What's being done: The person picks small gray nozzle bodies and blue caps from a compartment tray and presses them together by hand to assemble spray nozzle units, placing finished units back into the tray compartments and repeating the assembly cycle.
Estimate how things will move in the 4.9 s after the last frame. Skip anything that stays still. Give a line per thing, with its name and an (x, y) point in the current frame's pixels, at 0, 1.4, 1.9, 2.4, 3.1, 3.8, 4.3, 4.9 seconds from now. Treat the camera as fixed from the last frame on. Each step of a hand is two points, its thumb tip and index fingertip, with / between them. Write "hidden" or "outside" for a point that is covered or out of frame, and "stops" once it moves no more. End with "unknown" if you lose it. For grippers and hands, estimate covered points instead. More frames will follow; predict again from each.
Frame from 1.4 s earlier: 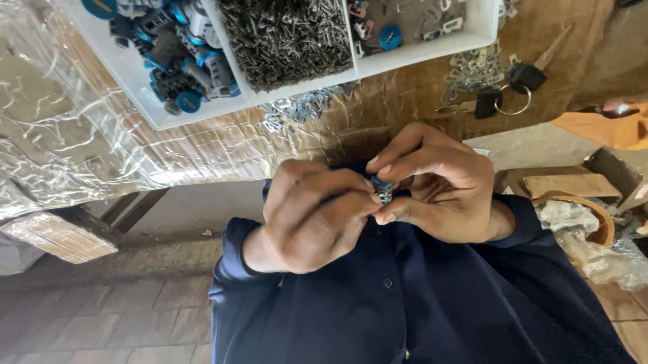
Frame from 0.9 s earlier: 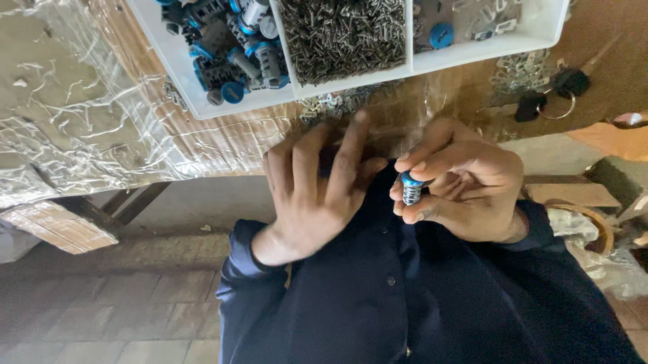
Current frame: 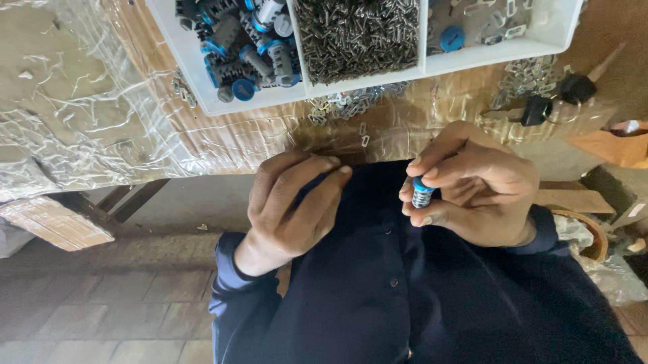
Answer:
gray slotted cylinder with blue cap: (422, 192) (410, 194) (379, 203) (401, 216) (430, 198) (387, 206) (388, 197) (455, 236)
left hand: (349, 171)/(354, 162) (405, 204)/(403, 198) (291, 146)/(246, 119) (316, 172)/(276, 130) (430, 221)/(428, 215) (298, 160)/(253, 132) (354, 219)/(344, 223) (446, 255)/(456, 196)
right hand: (415, 211)/(424, 176) (408, 220)/(411, 183) (382, 229)/(379, 192) (406, 236)/(404, 206) (433, 217)/(435, 182) (389, 233)/(385, 194) (390, 222)/(391, 182) (459, 257)/(448, 226)

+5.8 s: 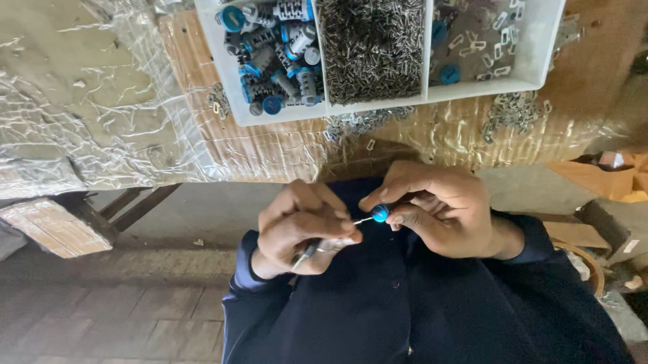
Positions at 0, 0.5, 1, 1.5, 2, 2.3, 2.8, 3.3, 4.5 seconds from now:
gray slotted cylinder with blue cap: (382, 213) (383, 229) hidden hidden hidden hidden hidden hidden hidden
gray slotted cylinder with blue cap: hidden hidden hidden (320, 62) outside (450, 4) (434, 36) stops
black-headed keys on a ring: (316, 243) (349, 255) hidden hidden hidden hidden hidden hidden hidden
left hand: (363, 235)/(348, 225) (365, 247)/(369, 245) (331, 89)/(290, 55) (331, 71)/(328, 64) (390, 24)/outside (395, 30)/(392, 5) (418, 50)/(410, 21) (421, 65)/(403, 37) (417, 48)/(394, 27)
right hand: (397, 206)/(390, 193) (393, 222)/(408, 208) (450, 194)/(478, 132) (425, 63)/(417, 25) outside (447, 27)/outside (436, 65)/outside (436, 69)/(443, 11) (439, 66)/outside

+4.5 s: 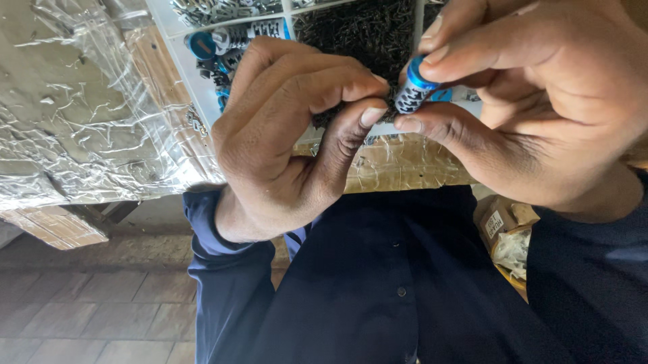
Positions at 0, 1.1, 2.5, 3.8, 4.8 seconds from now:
gray slotted cylinder with blue cap: (415, 86) (415, 70) (411, 73) (411, 100) (405, 98)
left hand: (393, 112)/(369, 91) (386, 100)/(374, 78) (377, 70)/(364, 64) (402, 127)/(377, 99) (390, 116)/(366, 95)
right hand: (419, 116)/(450, 49) (421, 103)/(441, 42) (421, 89)/(442, 35) (400, 121)/(434, 73) (400, 123)/(417, 64)

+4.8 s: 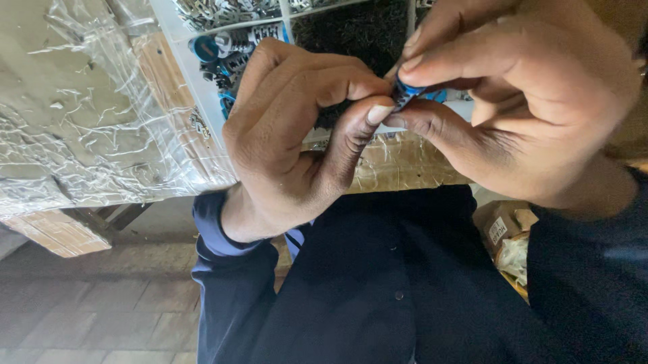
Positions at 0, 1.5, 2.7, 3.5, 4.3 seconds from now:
left hand: (390, 110)/(366, 90) (389, 117)/(375, 89) (395, 121)/(380, 93) (379, 72)/(374, 58) (382, 108)/(354, 91)
right hand: (400, 118)/(416, 60) (391, 115)/(421, 62) (416, 108)/(437, 56) (410, 112)/(428, 53) (418, 111)/(418, 67)

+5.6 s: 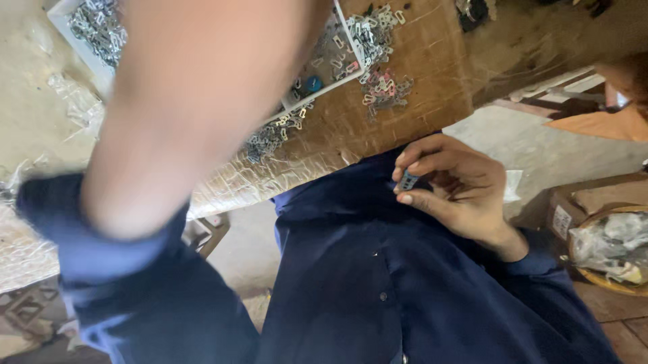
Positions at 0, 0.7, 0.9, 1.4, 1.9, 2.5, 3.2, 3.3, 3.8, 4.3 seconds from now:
gray slotted cylinder with blue cap: (409, 179) (446, 82) (461, 86) (407, 159) (330, 189) (339, 188) (394, 188) (391, 193) (366, 185) hidden
right hand: (406, 193)/(413, 171) (439, 104)/(476, 62) (447, 105)/(480, 59) (403, 183)/(411, 140) (337, 210)/(328, 176) (358, 212)/(345, 183) (398, 208)/(396, 175) (395, 213)/(392, 179) (372, 201)/(366, 167) (334, 229)/(320, 211)

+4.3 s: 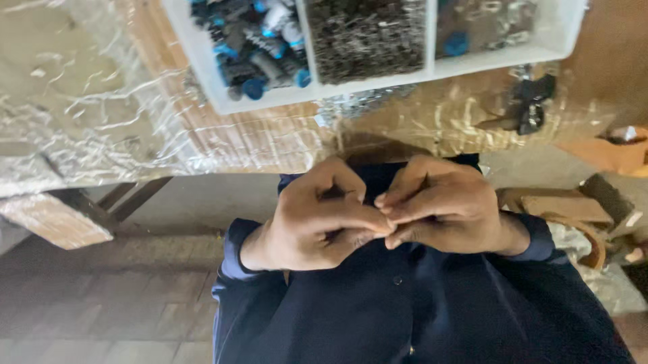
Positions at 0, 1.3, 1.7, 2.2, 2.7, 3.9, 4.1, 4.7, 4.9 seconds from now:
gray slotted cylinder with blue cap: hidden (384, 219) (396, 193) (388, 228) (427, 198) (390, 217) (423, 196) (408, 187) (402, 190)
left hand: (384, 230)/(386, 212) (311, 168)/(292, 147) (375, 211)/(364, 209) (384, 230)/(384, 220) (375, 161)/(376, 133) (385, 221)/(383, 188) (384, 162)/(382, 133) (401, 203)/(390, 193) (400, 205)/(388, 193)
right hand: (392, 234)/(387, 213) (384, 233)/(380, 206) (401, 211)/(402, 175) (402, 244)/(394, 213) (422, 214)/(430, 174) (393, 237)/(388, 208) (421, 218)/(425, 181) (404, 213)/(411, 174) (401, 216)/(405, 175)

